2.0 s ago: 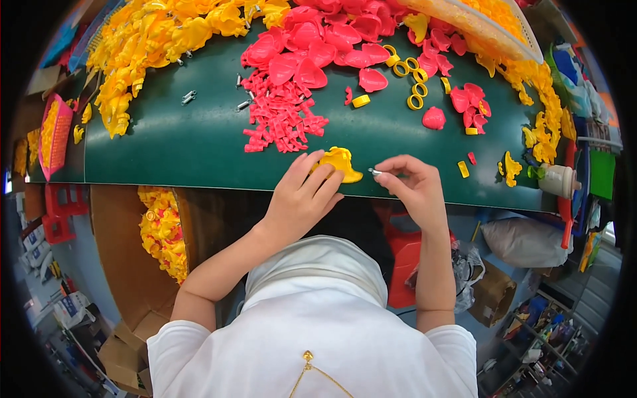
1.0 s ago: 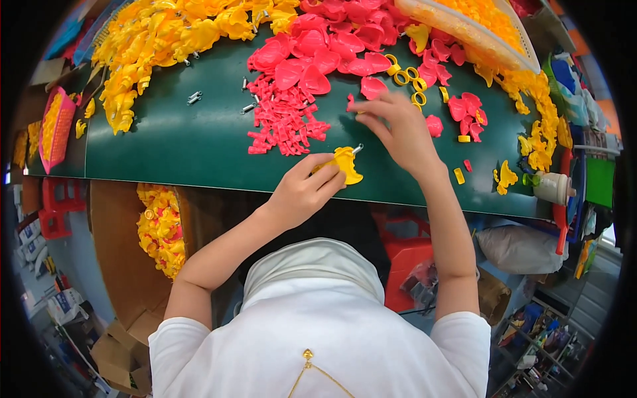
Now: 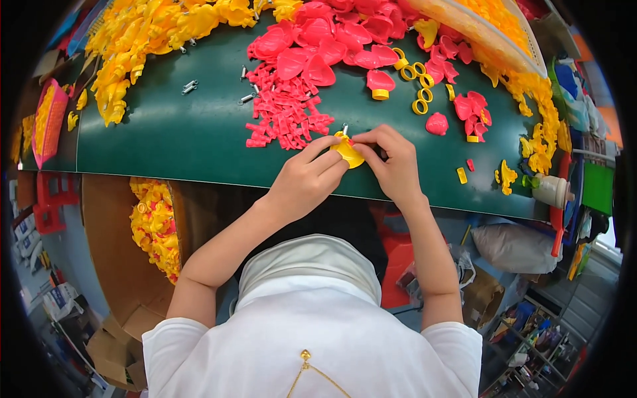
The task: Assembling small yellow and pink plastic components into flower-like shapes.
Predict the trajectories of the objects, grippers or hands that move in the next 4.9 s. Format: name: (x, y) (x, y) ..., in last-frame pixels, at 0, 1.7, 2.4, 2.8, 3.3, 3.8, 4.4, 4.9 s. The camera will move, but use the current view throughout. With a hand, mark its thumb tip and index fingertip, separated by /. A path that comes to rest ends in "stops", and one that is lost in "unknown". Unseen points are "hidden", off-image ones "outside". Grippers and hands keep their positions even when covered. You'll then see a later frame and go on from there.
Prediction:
yellow plastic shell half: (347, 152) (343, 165) (342, 168) (336, 166) (337, 167) (341, 171) (384, 189) (379, 196)
small metal pin: (345, 129) (364, 156) hidden hidden hidden hidden hidden (374, 163)
small pink plastic insert: (351, 142) (353, 174) (347, 180) (344, 182) (344, 182) (346, 181) hidden hidden
pink plastic petal piece: (379, 80) (376, 79) (349, 143) (338, 153) (343, 153) (347, 156) (394, 173) (368, 188)
left hand: (334, 172)/(344, 164) (327, 182)/(335, 176) (328, 188)/(337, 175) (329, 186)/(335, 176) (329, 186)/(335, 177) (329, 184)/(336, 175) (336, 192)/(354, 160) (359, 170)/(386, 173)
right hand: (361, 147)/(356, 135) (393, 84)/(398, 76) (357, 146)/(360, 140) (349, 156)/(354, 151) (353, 156)/(359, 153) (355, 166)/(354, 150) (390, 172)/(389, 160) (494, 88)/(491, 76)

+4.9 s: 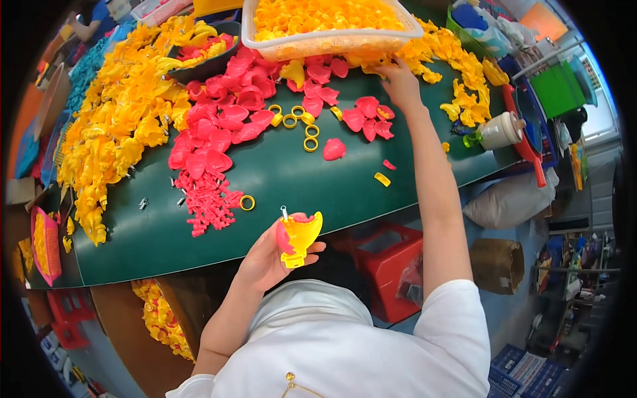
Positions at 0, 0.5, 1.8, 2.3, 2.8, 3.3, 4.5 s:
yellow plastic shell half: (302, 237) (274, 220) (269, 233) (267, 234) (266, 201) (257, 199) hidden
small metal pin: (285, 213) (249, 214) (280, 236) (289, 227) (288, 184) (270, 191) hidden
small pink plastic insert: hidden hidden (265, 221) (270, 229) (261, 209) (253, 191) hidden
pink plastic petal piece: (285, 236) (264, 233) (281, 247) hidden hidden hidden hidden
yellow plastic shell cover: (376, 68) (330, 183) (276, 227) (266, 226) (267, 193) (257, 191) hidden
left hand: (271, 225)/(303, 215) (239, 222)/(268, 201) (268, 248)/(259, 204) (280, 240)/(271, 221) (233, 234)/(223, 215) (238, 225)/(235, 216) (271, 276)/(237, 260)
right hand: (388, 77)/(380, 69) (338, 171)/(333, 164) (286, 243)/(274, 217) (282, 236)/(274, 221) (267, 222)/(267, 182) (263, 213)/(255, 184) (247, 162)/(244, 155)

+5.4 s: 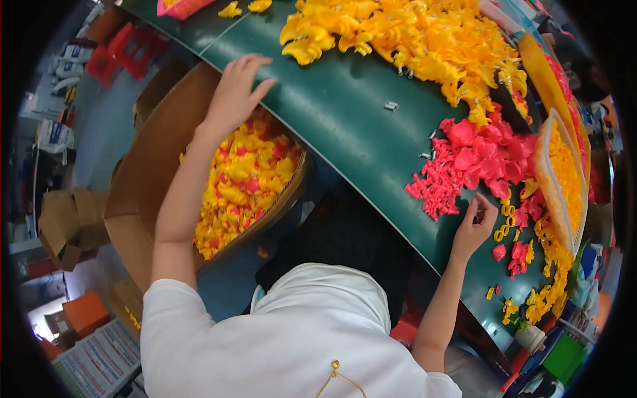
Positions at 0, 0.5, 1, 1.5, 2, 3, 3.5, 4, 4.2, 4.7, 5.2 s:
yellow plastic shell half: hidden (299, 59) (308, 83) (424, 204) (441, 229) (421, 230) (439, 219) (435, 224) (433, 226) (433, 224) (420, 239)
yellow shell half with metal pin: hidden hidden (338, 74) (397, 93) stops
small metal pin: (391, 105) (391, 105) (394, 104) (447, 238) (450, 259) (433, 246) (447, 244) stops
left hand: (272, 81)/(267, 62) (307, 67)/(297, 33) (304, 65)/(320, 80) (434, 228)/(432, 190) (444, 224)/(438, 219) (419, 228)/(411, 216) (444, 235)/(447, 208) (443, 238)/(446, 230) (442, 236)/(445, 229) (442, 237)/(445, 227) (429, 251)/(429, 242)
right hand: (476, 200)/(478, 196) (461, 180)/(463, 171) (393, 107)/(399, 104) (444, 243)/(447, 231) (443, 264)/(449, 258) (432, 249)/(429, 250) (444, 247)/(448, 243) (441, 251)/(445, 237) (443, 252)/(444, 243) (445, 247)/(446, 240) (433, 258)/(432, 251)

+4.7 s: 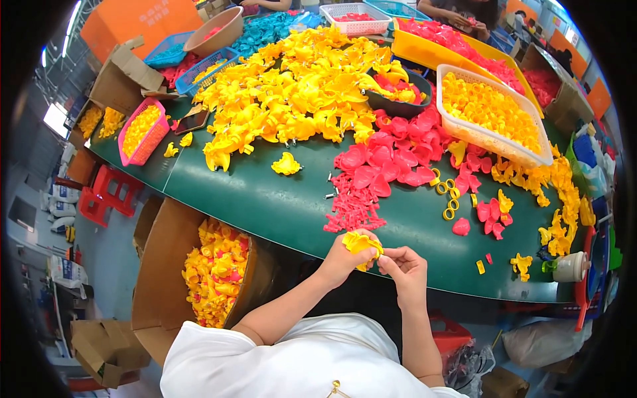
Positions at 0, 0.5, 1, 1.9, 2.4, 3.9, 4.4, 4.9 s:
yellow plastic shell half: (361, 246) (363, 264) (377, 265) (375, 253) (396, 255) (388, 251) (387, 250) (396, 263)
small metal pin: (380, 256) (387, 256) (393, 257) (384, 241) (409, 248) hidden hidden hidden
small pink plastic insert: hidden hidden (377, 223) (385, 251) (402, 260) (392, 270) (392, 270) hidden
pink plastic petal piece: (461, 227) (461, 227) (461, 227) (461, 227) (458, 229) (396, 247) (396, 249) (401, 253)
left hand: (375, 252)/(375, 242) (376, 269)/(375, 262) (363, 276)/(372, 269) (369, 271)/(378, 263) (389, 268)/(393, 262) (380, 271)/(391, 260) (382, 271)/(392, 261) (378, 234)/(407, 256)
right hand: (381, 258)/(382, 252) (383, 273)/(381, 268) (385, 226)/(387, 220) (388, 267)/(389, 258) (455, 234)/(462, 221) (402, 250)/(407, 244) (403, 257)/(405, 245) (413, 255)/(410, 242)

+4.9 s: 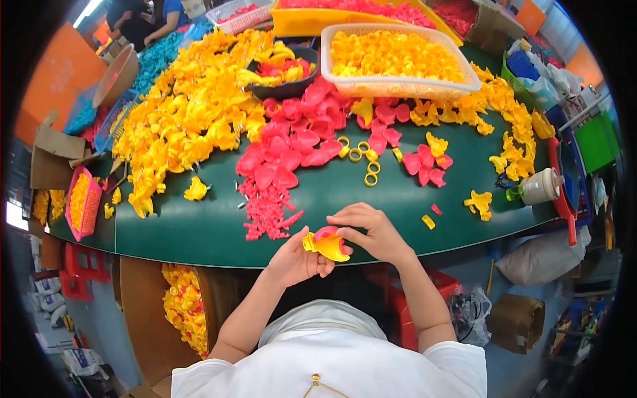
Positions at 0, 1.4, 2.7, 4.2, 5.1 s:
yellow plastic shell half: (327, 246) (320, 234) (324, 227) (321, 235) (302, 242)
small metal pin: hidden (336, 219) (328, 206) (303, 232) (278, 235)
pink plastic petal piece: (329, 234) (318, 222) (313, 218) (316, 247) (289, 255)
yellow plastic shell cover: (436, 144) (436, 144) (436, 144) (347, 273) (363, 245)
left hand: (301, 222)/(339, 234) (292, 217)/(328, 216) (300, 213)/(332, 211) (305, 243)/(314, 207) (274, 249)/(301, 214)
right hand: (342, 232)/(333, 221) (337, 260)/(353, 201) (420, 159)/(423, 149) (349, 238)/(349, 221) (348, 242)/(353, 233)

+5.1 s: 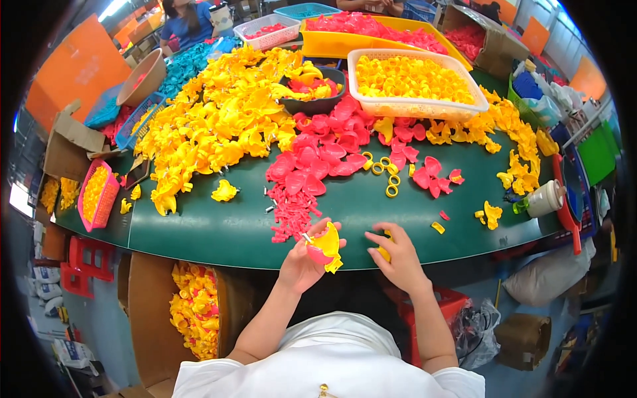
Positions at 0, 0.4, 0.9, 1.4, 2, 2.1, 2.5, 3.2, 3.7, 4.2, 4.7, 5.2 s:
yellow plastic shell half: (328, 245) (329, 248) (332, 251) (332, 245) (335, 249) (337, 250) (340, 253) (345, 256) (402, 228) (416, 218) (394, 217) (381, 207)
small metal pin: (307, 238) (309, 239) (312, 242) (312, 242) (327, 258) (328, 258) (340, 263) (364, 251) (413, 226) (431, 221) (413, 216) (399, 206)
pink plastic petal piece: (317, 256) (319, 257) (323, 259) (326, 257) (334, 266) (337, 267) hidden hidden hidden hidden hidden hidden
yellow plastic shell cover: (384, 252) (377, 230) (377, 225) (374, 229) (343, 247) (344, 248) (344, 250) (347, 247) (399, 218) (421, 210) (389, 211) (374, 202)
yellow plastic ring: (391, 191) (391, 191) (391, 191) (391, 191) (391, 191) (391, 191) (391, 191) (391, 191) (391, 191) (383, 202) (355, 227) (347, 218)
left hand: (303, 249)/(327, 220) (305, 251)/(329, 224) (309, 251)/(333, 225) (314, 254)/(329, 219) (334, 269)/(334, 225) (336, 270)/(336, 226) (337, 264)/(339, 229) (353, 255)/(348, 248) (406, 208)/(398, 203) (389, 208)/(382, 196) (363, 231)/(358, 226) (338, 205)/(339, 194)
right hand: (371, 248)/(375, 240) (359, 239)/(383, 215) (367, 229)/(398, 205) (376, 242)/(383, 216) (344, 268)/(351, 237) (345, 267)/(352, 236) (344, 269)/(351, 239) (357, 257)/(355, 245) (388, 237)/(398, 215) (424, 222)/(417, 207) (395, 224)/(398, 205) (377, 216)/(383, 195)

